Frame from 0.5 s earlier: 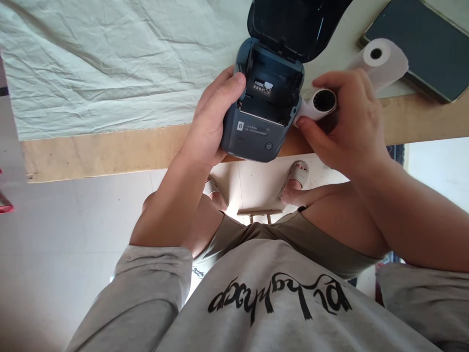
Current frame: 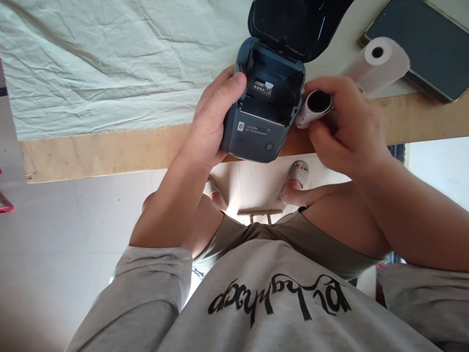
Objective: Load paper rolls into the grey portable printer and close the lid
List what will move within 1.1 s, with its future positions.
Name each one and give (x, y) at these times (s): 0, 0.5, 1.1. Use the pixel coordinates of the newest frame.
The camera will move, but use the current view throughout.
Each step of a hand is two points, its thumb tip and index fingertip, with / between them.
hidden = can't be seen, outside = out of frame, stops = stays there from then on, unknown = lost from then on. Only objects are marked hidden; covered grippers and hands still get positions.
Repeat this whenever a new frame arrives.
thin white paper roll with wide black core: (314, 107) (318, 56) (266, 101)
left hand: (239, 69)/(266, 74) (246, 77)/(261, 76) (249, 96)/(248, 47)
right hand: (316, 129)/(311, 85) (317, 97)/(323, 44) (273, 126)/(276, 114)

